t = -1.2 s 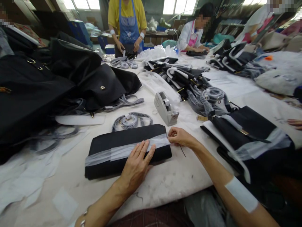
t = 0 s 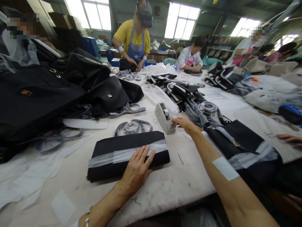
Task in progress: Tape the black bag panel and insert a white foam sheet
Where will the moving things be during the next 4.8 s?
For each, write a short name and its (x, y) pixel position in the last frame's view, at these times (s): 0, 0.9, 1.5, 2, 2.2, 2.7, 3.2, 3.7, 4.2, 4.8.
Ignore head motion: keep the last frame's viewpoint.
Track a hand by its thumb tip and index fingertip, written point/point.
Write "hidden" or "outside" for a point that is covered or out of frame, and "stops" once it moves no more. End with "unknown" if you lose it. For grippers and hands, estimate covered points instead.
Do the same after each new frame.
black leather bag: (128, 156) (129, 154) (130, 154) (130, 153) (131, 153) (131, 153) (139, 157) (130, 153) stops
left hand: (148, 167)/(154, 151) (151, 169)/(154, 151) (150, 167)/(155, 151) (150, 168)/(155, 151) (150, 168)/(155, 151) (150, 167)/(155, 152) (151, 167)/(154, 152) (153, 166)/(151, 150) (128, 168)/(122, 149) (89, 152)/(86, 140)
right hand: (171, 118)/(172, 122) (175, 137)/(176, 140) (160, 149)/(170, 149) (167, 149)/(168, 149) (166, 150)/(170, 147) (169, 149)/(172, 147) unknown

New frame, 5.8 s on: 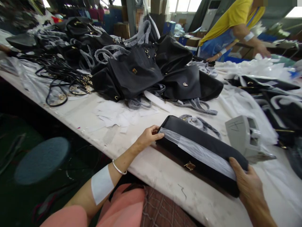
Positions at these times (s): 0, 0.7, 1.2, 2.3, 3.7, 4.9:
black leather bag: (198, 151) (196, 150) (191, 180) (184, 157) (185, 159) (186, 156)
white foam sheet: (157, 102) (157, 102) (157, 102) (157, 102) (167, 99) (235, 161)
left hand: (164, 135)/(163, 131) (169, 139)/(169, 126) (151, 161)/(162, 157) (173, 151)/(178, 140) (169, 96)/(165, 99) (233, 142)/(231, 141)

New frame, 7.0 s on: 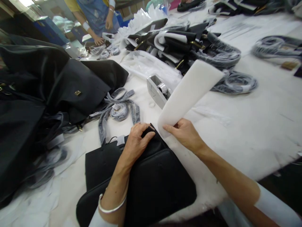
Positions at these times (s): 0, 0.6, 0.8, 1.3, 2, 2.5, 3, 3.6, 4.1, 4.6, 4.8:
black leather bag: (137, 180) (132, 190) (130, 189) (129, 190) (127, 188) (122, 194) (115, 192) (123, 175) (121, 172) (124, 169) (124, 169)
white foam sheet: (188, 95) (156, 128) (153, 124) (149, 119) (156, 126) (155, 126) (156, 128) (157, 128) stops
left hand: (153, 133)/(154, 131) (147, 133)/(145, 137) (147, 132)/(146, 136) (149, 132)/(149, 133) (150, 129)/(148, 132) (148, 128)/(145, 132) (148, 128)/(147, 131) (148, 126)/(147, 129) (148, 126)/(149, 126) stops
right hand: (163, 126)/(164, 127) (165, 155)/(166, 154) (159, 147)/(162, 148) (159, 142)/(168, 146) (177, 159)/(180, 158) (177, 168)/(181, 168) (185, 176)/(184, 178) (180, 173)/(180, 173) (182, 173)/(182, 173) (182, 177)/(180, 177) (183, 178)/(180, 176)

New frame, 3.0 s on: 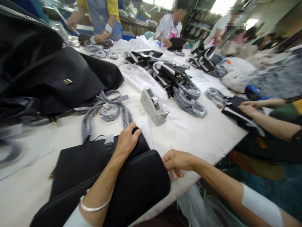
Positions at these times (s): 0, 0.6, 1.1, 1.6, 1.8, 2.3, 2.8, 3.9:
black leather bag: (104, 186) (113, 169) (111, 166) (114, 164) (114, 164) (113, 165) (113, 167) (112, 165)
white foam sheet: (145, 131) (146, 132) (145, 130) (146, 130) (146, 130) (150, 132) (150, 132) (149, 139)
right hand: (165, 170)/(164, 173) (161, 170)/(160, 170) (161, 171)/(161, 171) (162, 174)/(160, 173) (162, 174)/(160, 173) (166, 177)/(164, 179) (160, 177)/(158, 178) (162, 180)/(165, 182)

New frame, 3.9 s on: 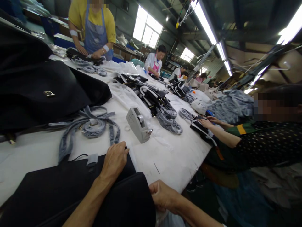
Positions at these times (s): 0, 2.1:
black leather bag: (87, 195) (93, 175)
right hand: (146, 204)/(148, 206) (158, 176)/(155, 172)

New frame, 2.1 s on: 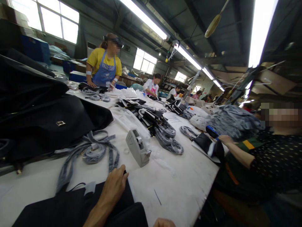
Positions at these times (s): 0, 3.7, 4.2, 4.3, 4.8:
black leather bag: (90, 208) (88, 203) (88, 204) (87, 205) (84, 202)

